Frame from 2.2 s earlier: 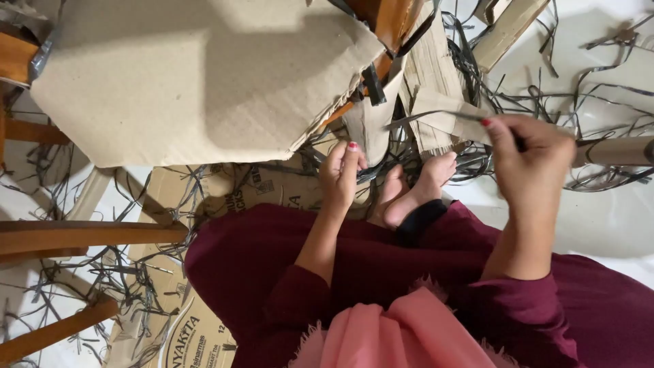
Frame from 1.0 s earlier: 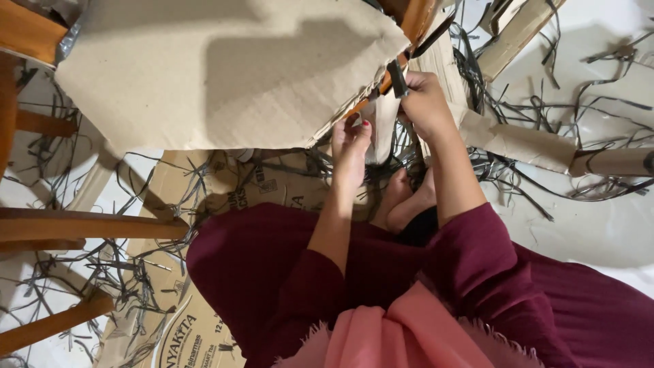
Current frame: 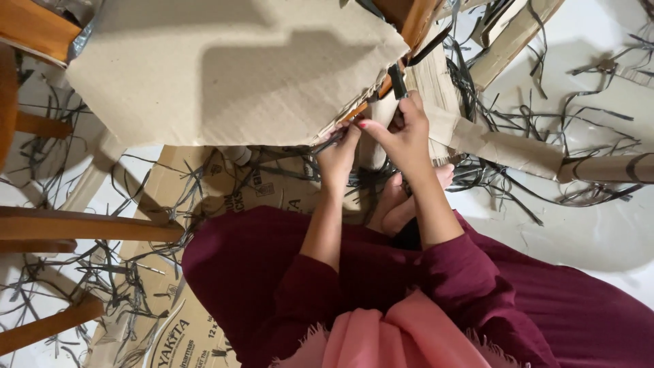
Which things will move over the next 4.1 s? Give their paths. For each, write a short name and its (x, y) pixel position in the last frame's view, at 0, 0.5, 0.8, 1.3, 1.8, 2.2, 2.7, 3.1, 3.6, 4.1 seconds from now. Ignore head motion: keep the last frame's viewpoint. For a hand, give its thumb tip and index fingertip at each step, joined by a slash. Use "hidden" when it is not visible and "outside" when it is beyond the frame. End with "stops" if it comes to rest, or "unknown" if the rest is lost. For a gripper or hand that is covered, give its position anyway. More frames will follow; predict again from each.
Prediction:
black plastic tie strip: (337, 137) (341, 131) (374, 134) (390, 124) (393, 131) (378, 142) (373, 128) (377, 125) (375, 129) (373, 131)
left hand: (359, 121)/(352, 129) (343, 135)/(345, 144) (371, 133)/(375, 138) (374, 136)/(393, 128) (383, 136)/(399, 130) (381, 128)/(394, 132) (380, 129)/(370, 123) (370, 118)/(356, 121) (371, 134)/(376, 130) (359, 129)/(359, 131)
right hand: (361, 122)/(391, 119) (364, 111)/(390, 106) (372, 117)/(401, 93) (385, 133)/(404, 100) (373, 164)/(364, 155) (400, 136)/(401, 114) (385, 137)/(381, 145) (388, 133)/(375, 131) (376, 137)/(373, 140) (372, 141)/(381, 144)

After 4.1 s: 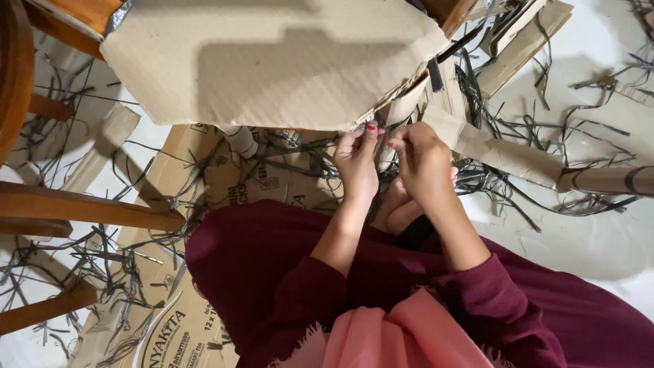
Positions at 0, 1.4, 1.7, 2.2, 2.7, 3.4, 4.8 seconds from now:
black plastic tie strip: (386, 129) (398, 121) (395, 125) (395, 126) (387, 125) (388, 131) (389, 124)
left hand: (372, 126)/(371, 129) (387, 122)/(382, 118) (386, 127)/(394, 125) (396, 126)/(391, 126) (384, 122)/(373, 122) (369, 146)/(372, 137) (391, 122)/(384, 122)
right hand: (386, 138)/(394, 141) (411, 121)/(412, 131) (395, 139)/(399, 146) (395, 132)/(395, 131) (391, 124)/(395, 124) (391, 130)/(386, 132) (392, 129)/(393, 125)

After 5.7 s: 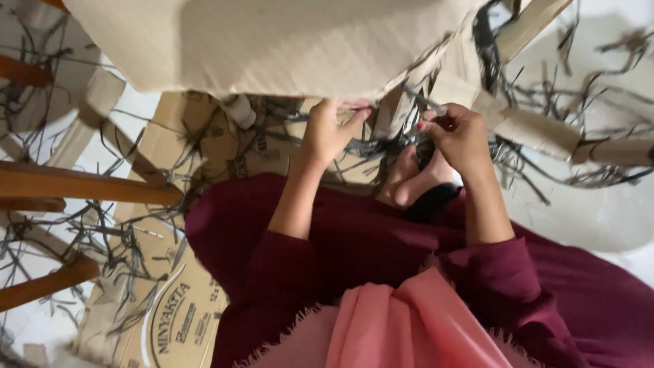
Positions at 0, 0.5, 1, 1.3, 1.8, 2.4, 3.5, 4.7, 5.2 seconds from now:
black plastic tie strip: hidden hidden hidden (346, 156) (349, 157) (343, 168) (453, 98) (419, 120) (416, 134)
left hand: (372, 117)/(358, 95) (339, 170)/(342, 168) (340, 176)/(330, 174) (346, 160)/(336, 156) (346, 169)/(343, 161) (321, 139)/(319, 137) (355, 123)/(353, 106) (348, 141)/(344, 142) (402, 137)/(416, 132)
right hand: (417, 123)/(425, 116) (357, 156)/(365, 139) (349, 159)/(351, 155) (356, 154)/(354, 152) (370, 145)/(367, 142) (365, 178)/(360, 178) (479, 110)/(472, 110) (422, 116)/(417, 111) (419, 148)/(413, 142)

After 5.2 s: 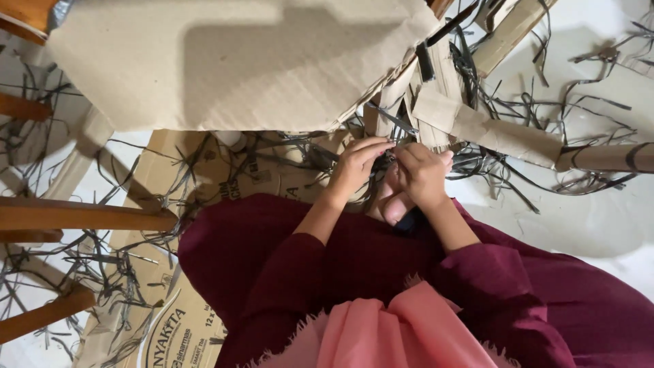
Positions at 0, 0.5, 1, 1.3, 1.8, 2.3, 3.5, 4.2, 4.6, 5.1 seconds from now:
black plastic tie strip: (394, 146) (380, 150) (370, 148) (369, 142) (367, 128) (373, 139) (382, 142) (374, 140) stops
left hand: (380, 150)/(393, 144) (373, 137)/(387, 143) (373, 141)/(378, 142) (376, 138)/(378, 138) (370, 130)/(368, 125) (371, 137)/(369, 135) (375, 133)/(376, 132) (365, 138)/(359, 134) (364, 128)/(342, 114) (368, 131)/(366, 129)
right hand: (400, 159)/(393, 153) (383, 158)/(382, 153) (381, 142)/(379, 142) (385, 140)/(386, 137) (382, 142)/(372, 138) (382, 143)/(373, 140) (379, 153)/(392, 135) (371, 145)/(373, 146) (386, 139)/(386, 141) (383, 138)/(384, 139)

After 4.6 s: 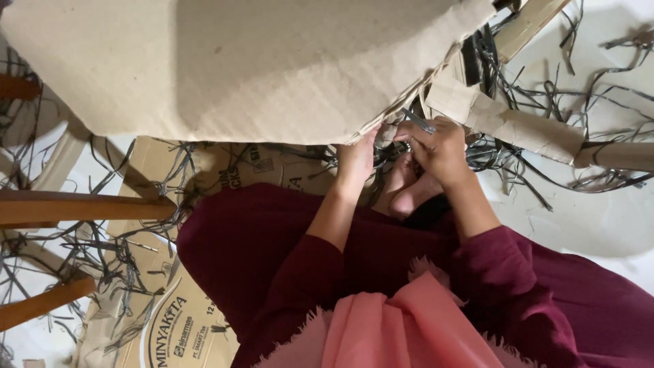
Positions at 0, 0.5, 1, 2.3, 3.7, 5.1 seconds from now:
left hand: (374, 117)/(351, 101) (379, 122)/(376, 119) (387, 130)/(386, 131) (381, 127)/(380, 128) (385, 132)/(376, 124) (389, 130)/(378, 123)

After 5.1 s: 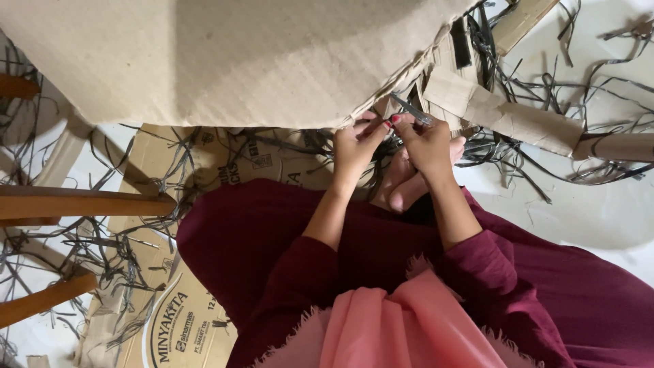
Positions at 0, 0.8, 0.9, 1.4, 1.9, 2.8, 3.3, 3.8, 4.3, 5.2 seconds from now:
black plastic tie strip: (384, 121) (391, 125) (394, 126) (392, 124) (385, 137) (386, 128) (382, 123) (383, 126) (386, 122) (388, 120)
left hand: (389, 125)/(378, 118) (390, 124)/(378, 119) (388, 126)/(375, 120) (384, 124)/(369, 141) (386, 122)/(365, 137) (392, 129)/(380, 120) (380, 136)/(364, 124) (381, 132)/(370, 126) (379, 133)/(362, 127) (383, 126)/(380, 121)
right hand: (394, 120)/(396, 122) (396, 127)/(400, 126) (401, 125)/(407, 124) (398, 127)/(408, 116) (381, 148)/(378, 146) (388, 128)/(394, 123) stops

